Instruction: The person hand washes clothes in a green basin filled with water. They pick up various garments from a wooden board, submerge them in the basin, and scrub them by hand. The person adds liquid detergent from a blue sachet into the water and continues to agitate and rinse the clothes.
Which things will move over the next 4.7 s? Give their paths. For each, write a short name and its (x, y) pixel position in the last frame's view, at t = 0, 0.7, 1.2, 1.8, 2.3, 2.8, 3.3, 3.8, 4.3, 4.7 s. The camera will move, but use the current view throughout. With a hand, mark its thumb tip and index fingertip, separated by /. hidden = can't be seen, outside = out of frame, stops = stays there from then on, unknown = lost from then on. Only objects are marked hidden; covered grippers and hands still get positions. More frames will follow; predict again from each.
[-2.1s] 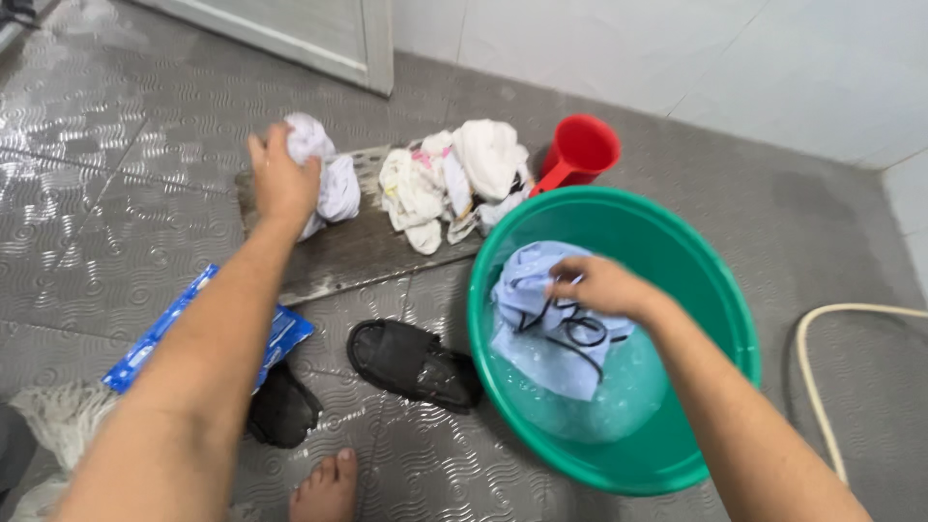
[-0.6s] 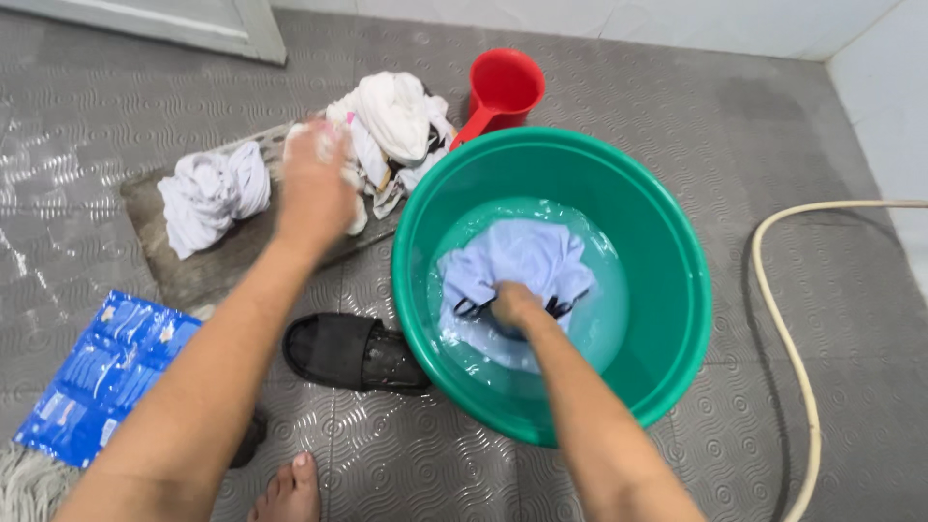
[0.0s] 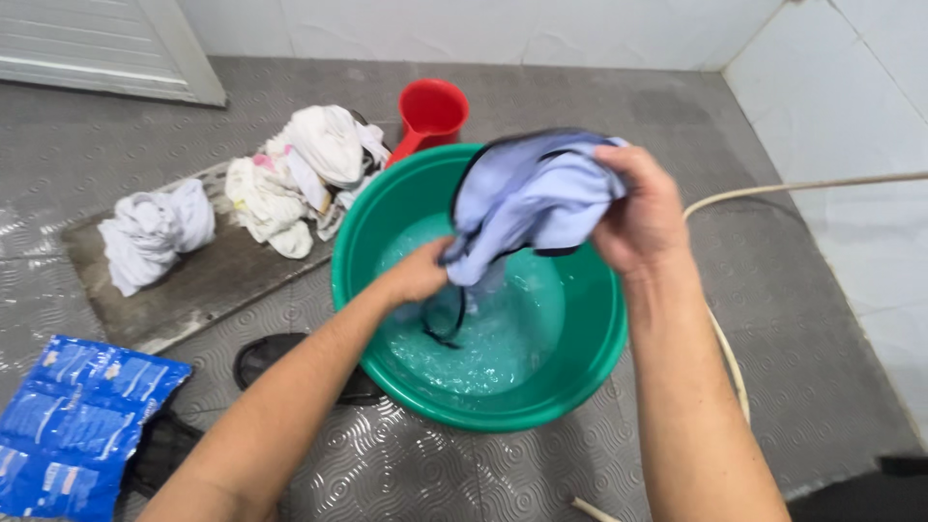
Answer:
light blue garment with dark trim: (529, 203) (475, 289) (462, 294) (556, 195) (586, 171) (594, 119) (589, 155) (611, 122) (591, 145) (584, 156)
left hand: (471, 270)/(459, 235) (486, 302)/(468, 259) (484, 287)/(466, 262) (491, 206)/(491, 185) (590, 127)/(603, 103) (592, 49)/(592, 58) (597, 87)/(614, 94) (666, 77)/(650, 66) (579, 77)/(587, 91) (580, 85)/(611, 103)
right hand: (604, 146)/(592, 144) (491, 301)/(519, 266) (502, 302)/(521, 274) (592, 168)/(599, 151) (621, 150)/(558, 186) (634, 125)/(615, 108) (613, 128)/(562, 123) (641, 96)/(573, 92) (626, 111)/(610, 109) (627, 119)/(615, 126)

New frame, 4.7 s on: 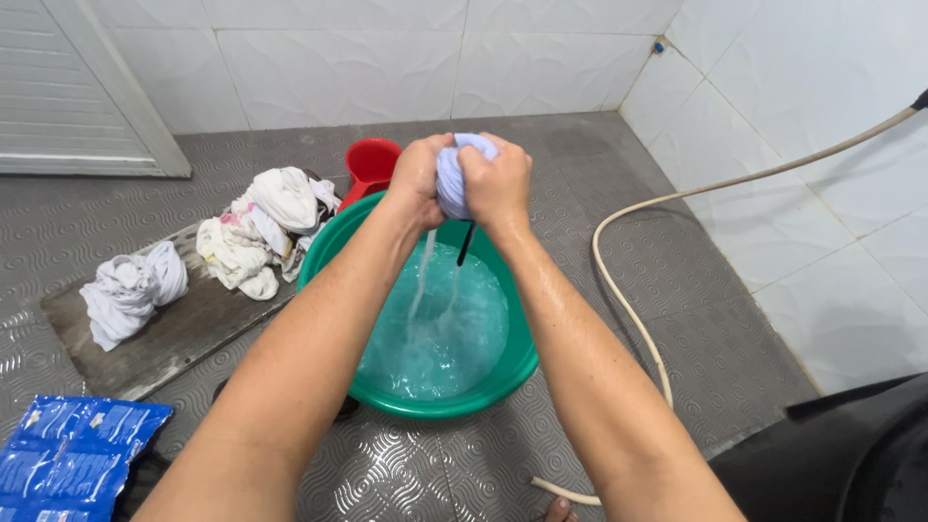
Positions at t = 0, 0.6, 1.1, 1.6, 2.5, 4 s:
light blue garment with dark trim: (457, 177) (453, 201) (296, 179) (103, 225) (136, 318) (143, 314)
left hand: (448, 130)/(474, 140) (439, 161)/(444, 169) (284, 184)/(260, 146) (87, 243)/(54, 214) (156, 356)/(168, 328) (125, 317)/(127, 305)
right hand: (468, 147)/(467, 153) (482, 177)/(478, 190) (377, 182)/(386, 202) (229, 259)/(240, 269) (241, 292)/(245, 300) (351, 265)/(346, 272)

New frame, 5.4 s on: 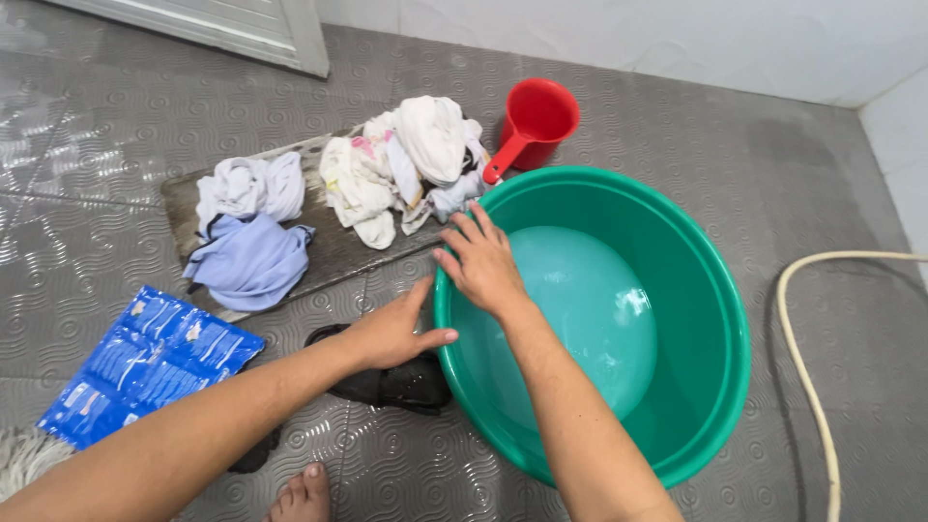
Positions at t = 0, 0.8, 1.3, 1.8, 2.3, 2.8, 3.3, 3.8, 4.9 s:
green plastic basin: (592, 329) (607, 346) stops
cream garment with dark brown trim: (432, 136) (432, 136) (419, 132) (561, 236) (622, 215) (558, 248) (564, 265) stops
white shirt with black and tan cuffs: hidden hidden (362, 150) (362, 150) (362, 150) (362, 150) (371, 131) (309, 116) (639, 379)
left hand: (454, 337)/(430, 275) (351, 246)/(329, 207) (376, 250)/(368, 229) (373, 259)/(366, 249) (438, 292)/(432, 283) (399, 282)/(394, 272) (336, 238)/(332, 228) (353, 226)/(355, 238) (546, 370)/(525, 355)
right hand: (436, 256)/(443, 237) (433, 215)/(435, 186) (432, 158)/(436, 145) (673, 183)/(684, 176) (716, 153)/(727, 152) (538, 275)/(535, 260) (400, 212)/(424, 156) (432, 123)/(431, 98) (659, 330)/(656, 335)

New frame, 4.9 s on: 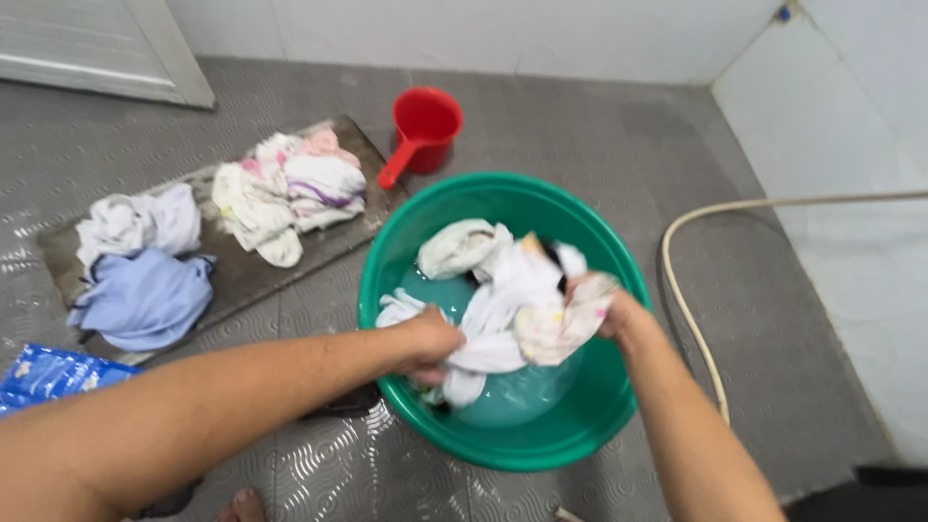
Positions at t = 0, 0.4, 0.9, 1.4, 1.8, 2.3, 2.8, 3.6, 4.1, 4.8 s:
white shirt with black and tan cuffs: (500, 312) (512, 355) (512, 321) (518, 278) (537, 228) (543, 276) (535, 270) (478, 335) (487, 334) (487, 334)
bunch of white clothes with purple and pink trim: (287, 196) (287, 196) (287, 196) (287, 196) (287, 196) (287, 196) (287, 196) (287, 196) (295, 180) (270, 138)
small white garment with green trim: (558, 326) (531, 369) (466, 378) (446, 266) (500, 284) (518, 287) stops
left hand: (461, 340)/(444, 331) (466, 353)/(475, 323) (460, 320)/(462, 301) (495, 219)/(493, 220) (515, 186)/(533, 172) (466, 367)/(465, 352) (484, 304)/(481, 312) (430, 297)/(441, 281) (296, 224)/(262, 161) (268, 164)/(222, 115)
right hand: (567, 289)/(566, 295) (556, 332)/(548, 311) (567, 351)/(559, 338) (547, 308)/(535, 293) (552, 242)/(557, 233) (607, 186)/(613, 185) (586, 221)/(575, 196) (512, 292)/(518, 282) (316, 204)/(301, 128) (297, 163)/(317, 126)

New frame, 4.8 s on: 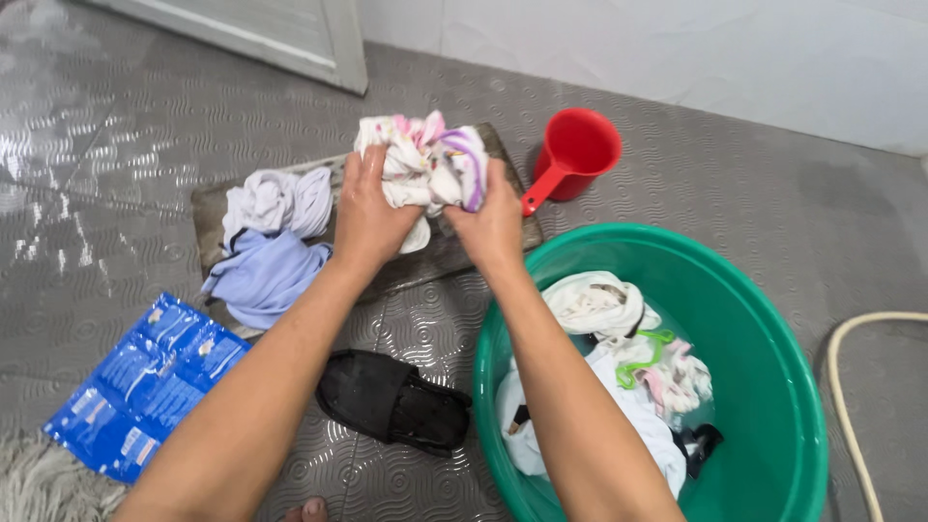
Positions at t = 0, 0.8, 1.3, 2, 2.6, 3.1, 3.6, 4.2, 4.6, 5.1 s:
white shirt with black and tan cuffs: (609, 421) (609, 421) (609, 421) (609, 421) (609, 421) (609, 421) (591, 482) (593, 448) (582, 442) (663, 490)
bunch of white clothes with purple and pink trim: (420, 167) (683, 339) (698, 433) stops
bunch of pink and floral clothes: (457, 172) (457, 172) (457, 172) (463, 188) (745, 332) (738, 417) stops
left hand: (418, 201)/(388, 144) (609, 352)/(643, 288) (560, 254)/(577, 222) (452, 218)/(460, 198) (663, 353)/(696, 342) (542, 381)/(558, 367) (537, 487)/(563, 443) (541, 353)/(543, 324) (540, 510)/(549, 466) outside/(587, 441)
right hand: (446, 203)/(478, 169) (666, 357)/(715, 320) (617, 296)/(665, 249) (571, 278)/(612, 224) (782, 429)/(811, 374) (680, 502)/(670, 465) (589, 486)/(583, 480) (678, 483)/(686, 490) outside/(625, 462) (760, 503)/(720, 490)

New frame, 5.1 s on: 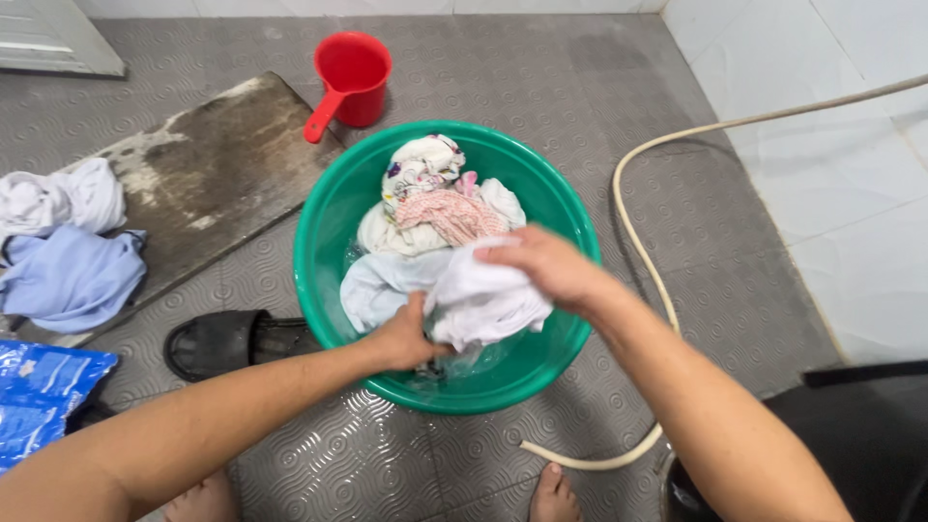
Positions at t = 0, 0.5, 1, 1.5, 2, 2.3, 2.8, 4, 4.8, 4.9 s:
white shirt with black and tan cuffs: (461, 294) (427, 264) (421, 317) (456, 324) (395, 266) (428, 311) (427, 297) (439, 268) (432, 262) (427, 262)
small white garment with green trim: (457, 256) (457, 256) (473, 236) (503, 199) (489, 197) stops
left hand: (451, 349)/(420, 294) (344, 155)/(359, 167) (389, 349)/(384, 343) (438, 344)/(435, 349) (371, 174)/(383, 175) (366, 277)/(376, 255) (405, 341)/(420, 298) (348, 257)/(354, 248) (355, 239)/(355, 233) (354, 262)/(353, 243)
right hand: (487, 257)/(478, 267) (527, 310)/(501, 286) (457, 326)/(469, 317) (531, 181)/(527, 159) (496, 334)/(502, 320) (494, 318)/(495, 285) (478, 358)/(462, 332) (512, 244)/(507, 238) (511, 286)/(515, 278) (495, 287)/(496, 287)

